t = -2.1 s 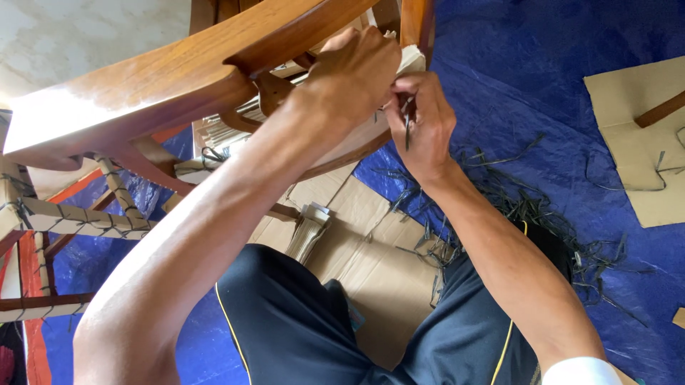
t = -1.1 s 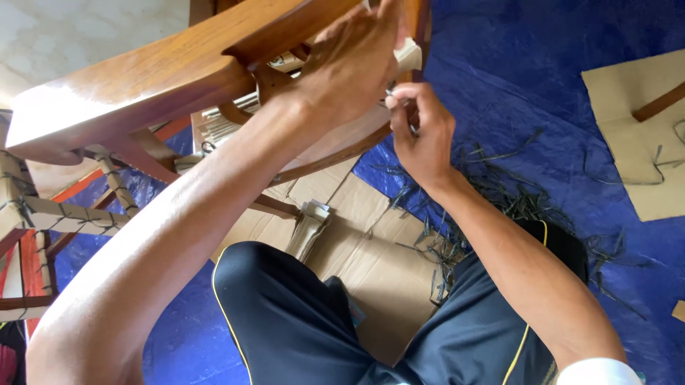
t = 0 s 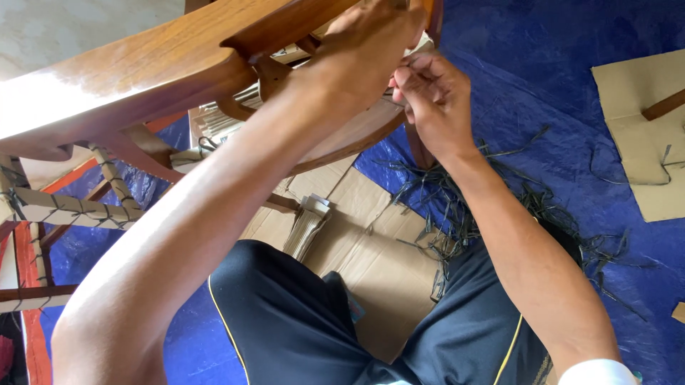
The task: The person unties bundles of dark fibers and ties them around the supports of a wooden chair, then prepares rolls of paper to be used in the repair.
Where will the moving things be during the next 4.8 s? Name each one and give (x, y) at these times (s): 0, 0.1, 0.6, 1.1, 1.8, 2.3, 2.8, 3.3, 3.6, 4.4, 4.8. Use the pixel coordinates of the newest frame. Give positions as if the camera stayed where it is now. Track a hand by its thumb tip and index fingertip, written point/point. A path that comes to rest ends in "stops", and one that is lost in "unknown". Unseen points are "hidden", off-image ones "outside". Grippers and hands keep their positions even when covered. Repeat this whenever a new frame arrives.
dark fiber strip: (405, 66) (408, 68) (415, 74) (420, 77) (407, 81) (409, 84) (405, 103) (405, 84) stops
dark fiber strip: hidden hidden hidden hidden hidden hidden hidden hidden hidden (465, 142) (444, 119)
left hand: (394, 44)/(415, 12) (388, 57)/(413, 24) (388, 58)/(395, 51) (384, 54)/(391, 49) (381, 59)/(392, 51) (386, 55)/(395, 44) (387, 47)/(408, 27) (388, 173)/(403, 168) (393, 172)/(408, 163) (372, 167)/(386, 157) (368, 171)/(383, 160)
right hand: (401, 71)/(403, 74) (397, 76)/(402, 75) (406, 70)/(410, 66) (402, 76)/(402, 70) (406, 73)/(415, 72) (407, 75)/(415, 70) (402, 116)/(417, 102) (479, 190)/(475, 187) (463, 194)/(471, 186) (462, 149)/(463, 153) (450, 133)/(442, 140)

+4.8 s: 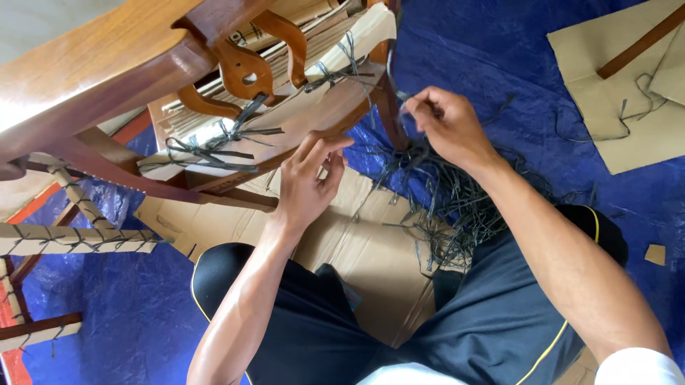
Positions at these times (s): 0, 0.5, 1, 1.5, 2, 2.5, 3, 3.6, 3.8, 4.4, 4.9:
dark fiber strip: (401, 96) (402, 96) (361, 74) (357, 67) (356, 58) (361, 55) (402, 33) (393, 30) (372, 48) (354, 54) (359, 49)
left hand: (339, 154)/(349, 140) (341, 148)/(351, 134) (341, 68)/(327, 31) (352, 13)/(336, 16) (338, 21)/outside (341, 52)/(338, 11) (389, 44)/(400, 10) (339, 35)/(338, 35) (321, 48)/(344, 23) (337, 9)/(327, 2) (340, 3)/(339, 8)
right hand: (409, 108)/(404, 116) (433, 92)/(426, 104) (368, 81)/(365, 71) (358, 72)/(364, 66) (374, 66)/(374, 54) (376, 73)/(353, 47) (374, 53)/(365, 50) (369, 37)/(356, 42) (352, 49)/(349, 39) (359, 53)/(370, 53) (376, 49)/(380, 53)

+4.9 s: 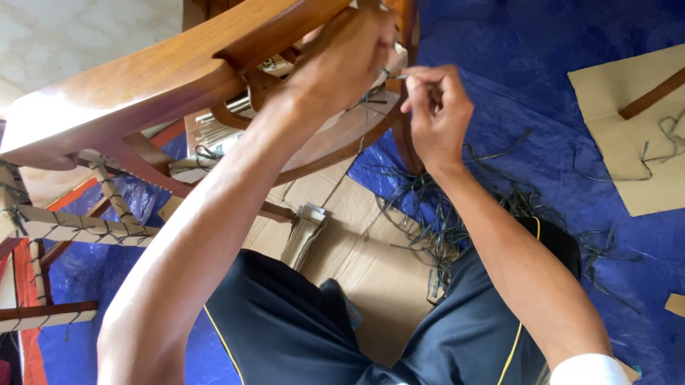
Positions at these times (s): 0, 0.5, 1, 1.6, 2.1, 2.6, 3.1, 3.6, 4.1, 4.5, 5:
dark fiber strip: (394, 75) (419, 45) (411, 54) (394, 68) (392, 69) (393, 76) (399, 70) (401, 78) (389, 79) (388, 84) (374, 82)
left hand: (381, 31)/(380, 35) (408, 53)/(396, 54) (351, 68)/(375, 50) (384, 59)/(383, 59) (358, 63)/(379, 31) (363, 77)/(368, 65) (369, 75)/(386, 60) (370, 79)/(388, 60) (362, 52)/(365, 34) (358, 48)/(361, 42) (373, 132)/(398, 126)
right hand: (411, 76)/(415, 80) (399, 71)/(395, 68) (403, 56)/(400, 73) (397, 62)/(404, 62) (396, 72)/(394, 70) (403, 79)/(398, 73) (402, 75)/(401, 78) (402, 75)/(402, 77) (408, 72)/(415, 82) (408, 89)/(417, 96) (418, 104)/(432, 96)

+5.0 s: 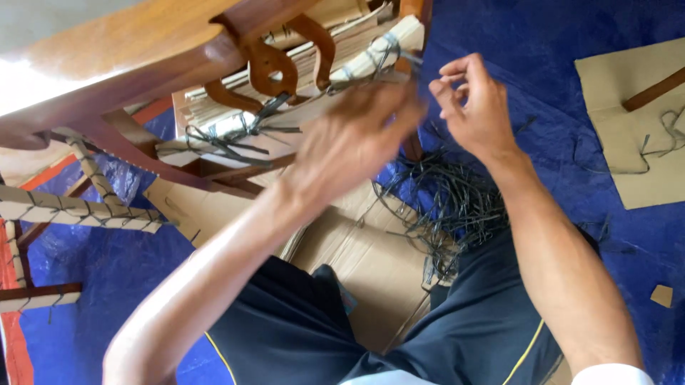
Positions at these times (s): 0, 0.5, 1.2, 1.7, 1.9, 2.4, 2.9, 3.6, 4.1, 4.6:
left hand: (387, 110)/(415, 104) (339, 216)/(342, 195) (328, 219)/(327, 199) (315, 219)/(315, 209) (295, 229)/(289, 212) (294, 219)/(291, 215) (302, 237)/(294, 222) (305, 245)/(290, 227) (304, 249)/(288, 230) (284, 230)/(281, 227)
right hand: (432, 84)/(446, 76) (452, 112)/(457, 109) (451, 121)/(459, 118) (466, 126)/(472, 126) (487, 126)/(491, 126) (474, 136)/(477, 133) (424, 162)/(433, 152) (359, 202)/(370, 190) (382, 198)/(389, 188) (380, 195)/(388, 186)

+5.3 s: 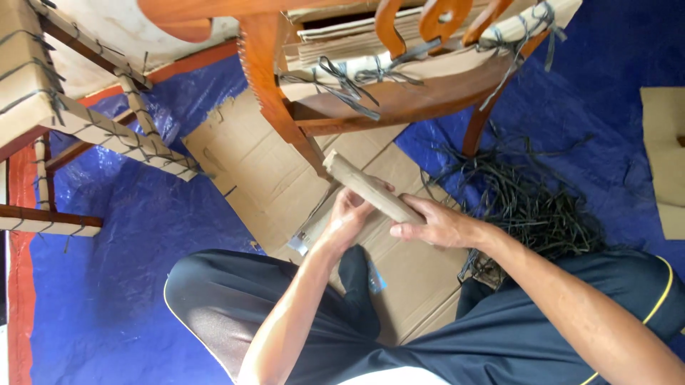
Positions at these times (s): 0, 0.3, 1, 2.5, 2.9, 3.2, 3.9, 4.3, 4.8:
rolled piece of cardboard: (372, 190) (374, 189) (373, 190) hidden (218, 9) (238, 2) (293, 29) (280, 26) (333, 101)
left hand: (382, 198)/(384, 185) (358, 192)/(354, 182) (352, 190)/(352, 181) (204, 54)/(188, 56) (75, 113)/(95, 94) (186, 53)/outside (208, 77)/(191, 33) (262, 82)/outside (297, 126)/(265, 44)
right hand: (395, 234)/(394, 220) (396, 225)/(399, 199) (395, 222)/(401, 193) unknown

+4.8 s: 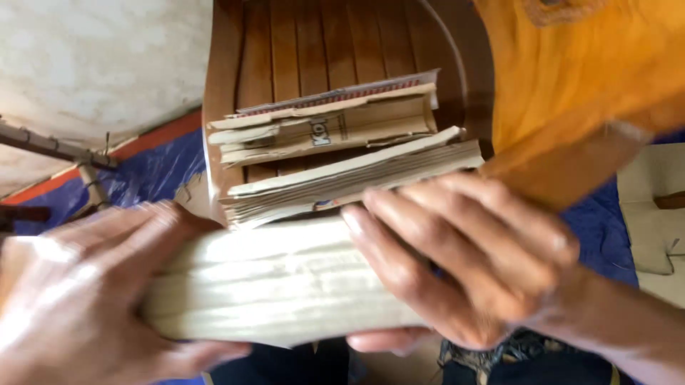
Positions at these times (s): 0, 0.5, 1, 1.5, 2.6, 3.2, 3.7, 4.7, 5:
carved wooden armchair: (396, 118) (396, 118) (396, 118) outside outside outside outside outside outside
rolled piece of cardboard: (289, 280) (448, 120) outside outside outside outside outside outside outside
left hand: (239, 346)/(213, 237) (390, 187)/(371, 127) outside outside outside outside outside outside outside
right hand: (361, 351)/(368, 219) (560, 84)/(557, 36) (560, 127)/(533, 143) (459, 112)/(434, 156) (502, 119)/(507, 160) outside outside outside outside

